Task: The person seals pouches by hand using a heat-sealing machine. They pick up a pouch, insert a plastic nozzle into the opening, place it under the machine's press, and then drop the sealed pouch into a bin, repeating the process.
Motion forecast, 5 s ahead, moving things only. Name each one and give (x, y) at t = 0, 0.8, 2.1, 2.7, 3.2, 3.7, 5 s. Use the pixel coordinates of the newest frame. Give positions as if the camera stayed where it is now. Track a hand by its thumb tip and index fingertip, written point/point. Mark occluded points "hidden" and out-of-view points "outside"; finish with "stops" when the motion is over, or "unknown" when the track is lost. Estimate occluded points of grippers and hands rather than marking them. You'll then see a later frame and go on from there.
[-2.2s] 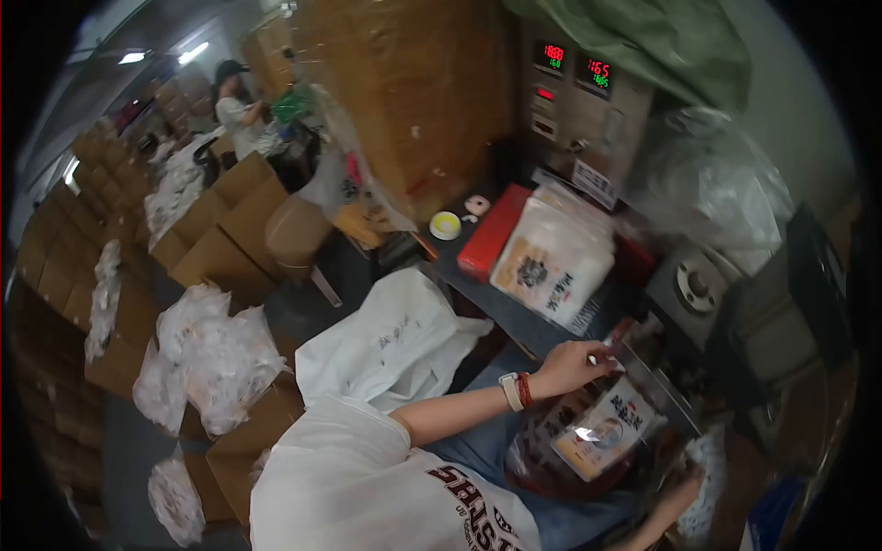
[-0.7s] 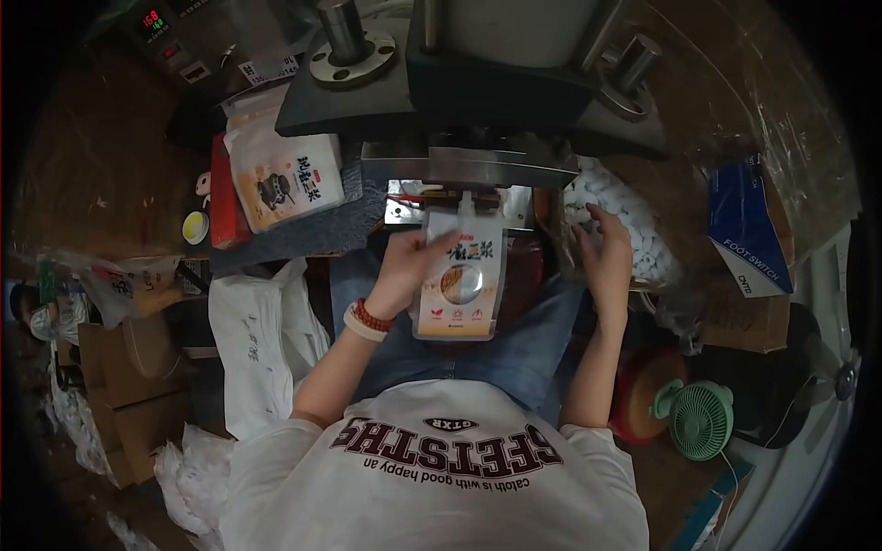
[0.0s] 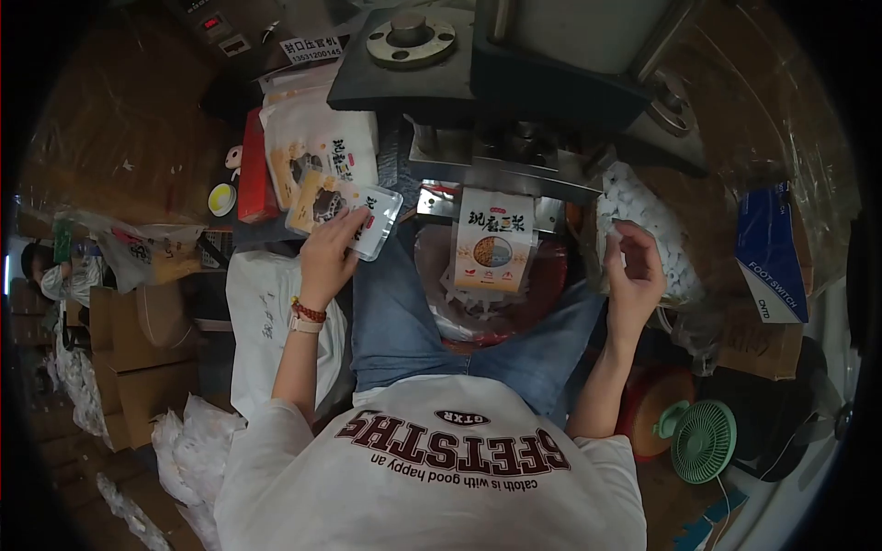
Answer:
printed plastic pouch: (345, 214) (478, 289) (484, 242) hidden hidden hidden hidden
printed plastic pouch: hidden (326, 162) (415, 265) (491, 253) (489, 251) hidden hidden
printed plastic pouch: hidden hidden (322, 160) (322, 160) (349, 222) (420, 284) (481, 238)
printed plastic pouch: hidden hidden hidden hidden (319, 160) (319, 160) (394, 245)
white plastic nozzle: (609, 227) (495, 224) (494, 220) hidden hidden hidden hidden
white plastic nozzle: hidden hidden hidden hidden (617, 212) (471, 270) hidden
left hand: (350, 247)/(365, 210) (480, 254)/(483, 264) (409, 284)/(435, 261) (490, 212)/(498, 220) (359, 256)/(368, 216) (418, 293)/(437, 275) (382, 271)/(404, 244)
right hand: (607, 244)/(619, 226) (540, 247)/(548, 215) (484, 293)/(472, 274) (610, 230)/(617, 217) (613, 229)/(622, 216) (476, 307)/(470, 275) (468, 276)/(465, 255)

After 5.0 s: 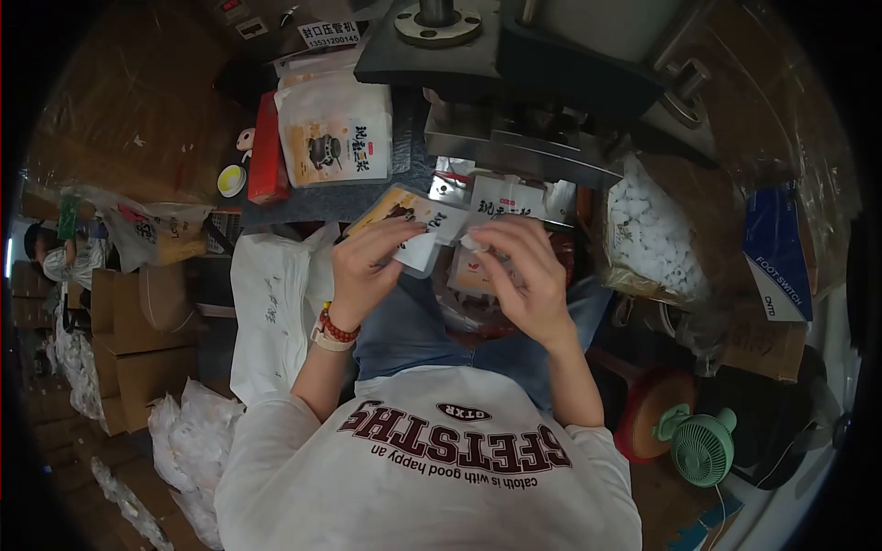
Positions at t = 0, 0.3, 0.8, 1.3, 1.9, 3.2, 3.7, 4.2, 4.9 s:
printed plastic pouch: (407, 227) (480, 269) (502, 244) (499, 238) hidden hidden hidden hidden hidden
printed plastic pouch: (336, 145) (336, 145) (336, 145) (353, 196) (442, 271) (494, 280) (505, 242) (476, 253) (476, 253)
white plastic nozzle: (471, 241) (509, 237) hidden hidden hidden hidden hidden hidden hidden
white plastic nozzle: hidden hidden hidden hidden (484, 267) (505, 219) hidden hidden hidden
left hand: (393, 253)/(418, 226) (471, 274)/(477, 266) (500, 205)/(506, 206) (355, 231)/(369, 200) (430, 282)/(452, 261) (484, 256)/(489, 262) (494, 200)/(501, 206) (447, 258)/(452, 241) (440, 235)/(429, 218)
right hand: (482, 259)/(480, 236) (507, 261)/(519, 219) (615, 218)/(617, 203) (611, 217)/(611, 200) (507, 285)/(495, 266) (564, 257)/(580, 230) (546, 315)/(543, 303) (529, 223)/(533, 209) (546, 257)/(556, 238)

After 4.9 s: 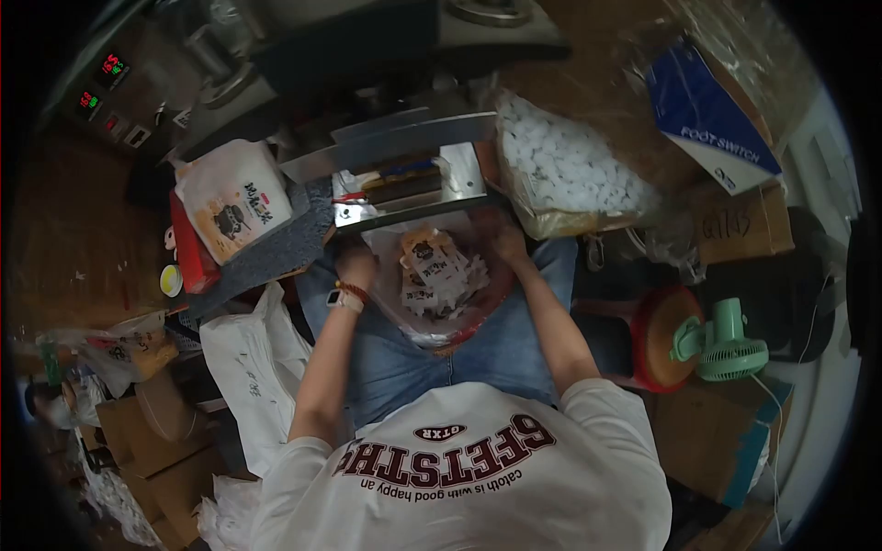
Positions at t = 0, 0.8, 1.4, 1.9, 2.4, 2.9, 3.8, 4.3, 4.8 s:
printed plastic pouch: (237, 207) (237, 207) (276, 270) (365, 291) (396, 243) (385, 246) hidden hidden hidden
printed plastic pouch: hidden hidden (242, 220) (242, 220) (242, 220) (280, 264) (399, 241) (387, 244) hidden
printed plastic pouch: hidden hidden hidden hidden hidden (236, 222) (236, 222) (277, 257) (352, 289)
white plastic nozzle: hidden hidden (387, 305) (401, 264) hidden hidden hidden hidden hidden
white plastic nozzle: hidden hidden hidden hidden hidden hidden hidden (481, 201) (397, 260)
left hand: (376, 256)/(360, 244) (278, 186)/(237, 170) (296, 291)/(296, 267) (381, 300)/(384, 283) (392, 205)/(403, 205) (304, 290)/(299, 259) (389, 194)/(401, 198) (289, 292)/(298, 262) (376, 290)/(382, 267)
right hand: (489, 234)/(491, 212) (538, 177)/(533, 159) (389, 314)/(381, 298) (406, 298)/(390, 262) (528, 173)/(524, 154) (456, 251)/(455, 220) (518, 171)/(519, 155) (478, 212)/(478, 182) (408, 270)/(392, 241)

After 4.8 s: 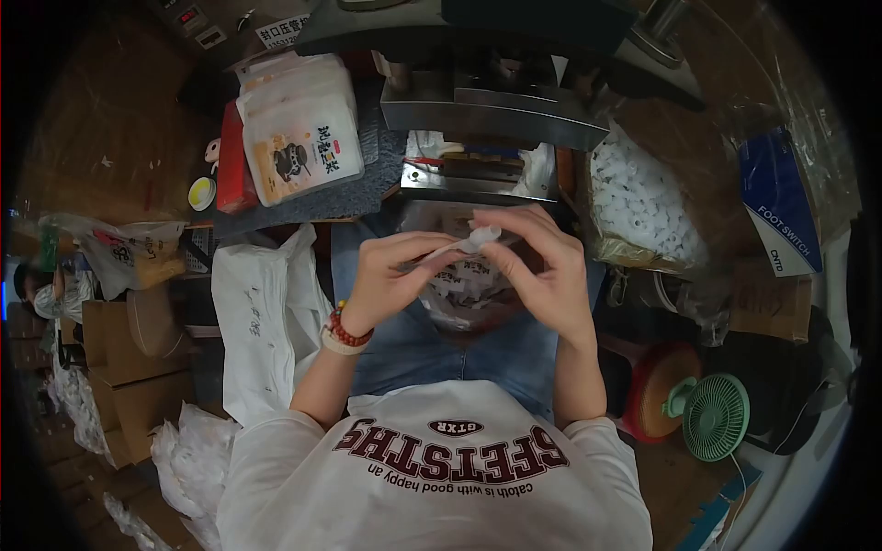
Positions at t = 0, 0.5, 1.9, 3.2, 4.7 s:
printed plastic pouch: (438, 253) (482, 219) hidden hidden hidden
printed plastic pouch: (303, 153) (303, 153) (459, 265) (473, 225) hidden
printed plastic pouch: hidden hidden (311, 141) (363, 218) (481, 221)
printed plastic pouch: hidden hidden hidden (295, 153) (316, 176)
white plastic nozzle: hidden hidden (511, 253) (480, 157) hidden
left hand: (438, 262)/(453, 241) (478, 175)/(486, 185) (448, 271)/(472, 247) (350, 251)/(363, 220) (359, 223)/(348, 177)
right hand: (488, 251)/(483, 218) (597, 201)/(598, 184) (505, 274)/(506, 237) (585, 233)/(588, 208) (613, 194)/(625, 174)

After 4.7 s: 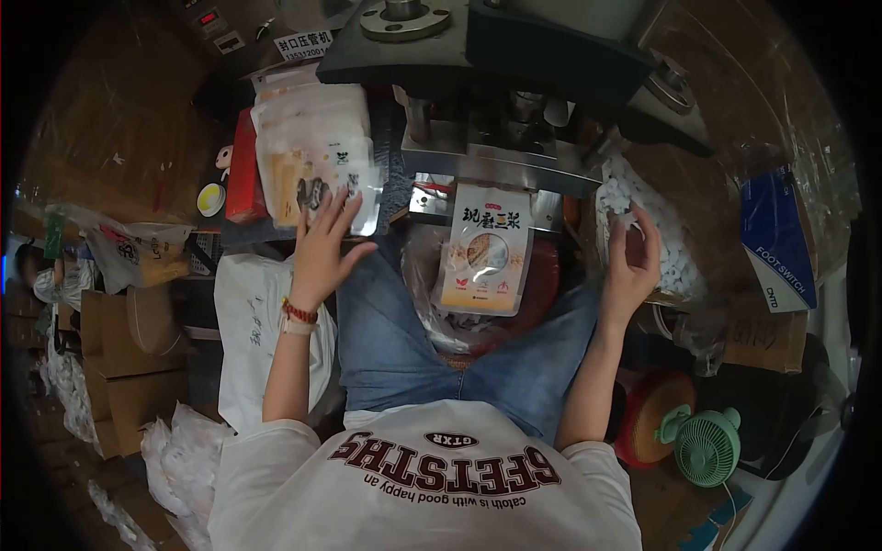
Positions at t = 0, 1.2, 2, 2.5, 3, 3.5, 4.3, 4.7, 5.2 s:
printed plastic pouch: (328, 196) (491, 270) (485, 255) hidden hidden hidden hidden hidden hidden
printed plastic pouch: hidden (319, 171) (337, 235) (470, 303) (478, 252) (481, 255) hidden hidden hidden
printed plastic pouch: hidden hidden (313, 167) (313, 167) (313, 167) (345, 235) (442, 278) (464, 289) (487, 247)
white plastic nozzle: (619, 204) (495, 191) hidden hidden hidden hidden hidden hidden hidden
white plastic nozzle: hidden hidden (589, 251) (493, 244) hidden hidden hidden hidden hidden
white plastic nozzle: hidden hidden hidden hidden hidden (547, 246) (491, 275) (511, 276) hidden
left hand: (367, 243)/(358, 197) (481, 224)/(488, 231) (339, 261)/(356, 229) (465, 286)/(467, 273) (482, 213)/(486, 212) (342, 263)/(358, 237) (426, 296)/(454, 270) (465, 299)/(475, 282) (485, 207)/(492, 208)
right hand: (616, 229)/(629, 209) (620, 223)/(633, 206) (573, 252)/(589, 231) (494, 271)/(515, 216) (610, 230)/(614, 215) (548, 261)/(560, 216) (503, 295)/(503, 271) (501, 290)/(507, 247) (608, 225)/(615, 213)

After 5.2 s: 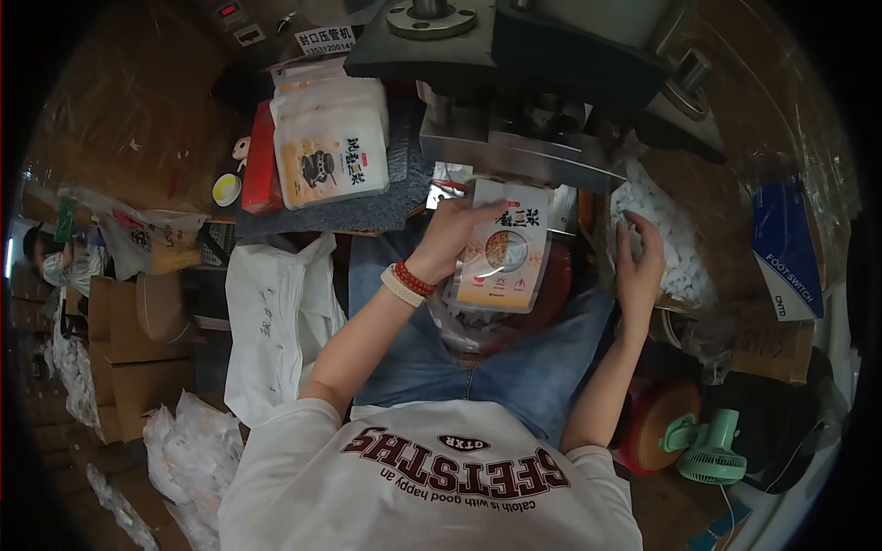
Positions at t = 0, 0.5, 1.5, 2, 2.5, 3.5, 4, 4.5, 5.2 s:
printed plastic pouch: (331, 158) (336, 176) (503, 266) (436, 257) (436, 257) hidden hidden hidden hidden
printed plastic pouch: hidden hidden (333, 161) (311, 160) (390, 271) (492, 287) (502, 243) (502, 243) hidden
printed plastic pouch: hidden hidden hidden hidden (331, 158) (331, 158) (331, 158) (391, 234) (498, 247)
white plastic nozzle: hidden hidden hidden hidden (463, 268) (508, 221) hidden hidden hidden
white plastic nozzle: hidden hidden hidden hidden hidden hidden hidden (484, 253) (511, 183)
left hand: (501, 206)/(508, 207) (391, 224)/(371, 178) (500, 218)/(509, 226) (393, 193)/(360, 154) (412, 287)/(439, 261) (497, 256)/(501, 261) (453, 186)/(444, 177) (379, 264)/(402, 236) (499, 208)/(505, 219)
right hand: (621, 228)/(629, 217) (626, 236)/(632, 218) (635, 227)/(645, 210) (627, 229)/(633, 213) (483, 288)/(476, 265) (585, 251)/(600, 219) (632, 221)/(641, 206) (495, 275)/(491, 240) (627, 225)/(638, 206)

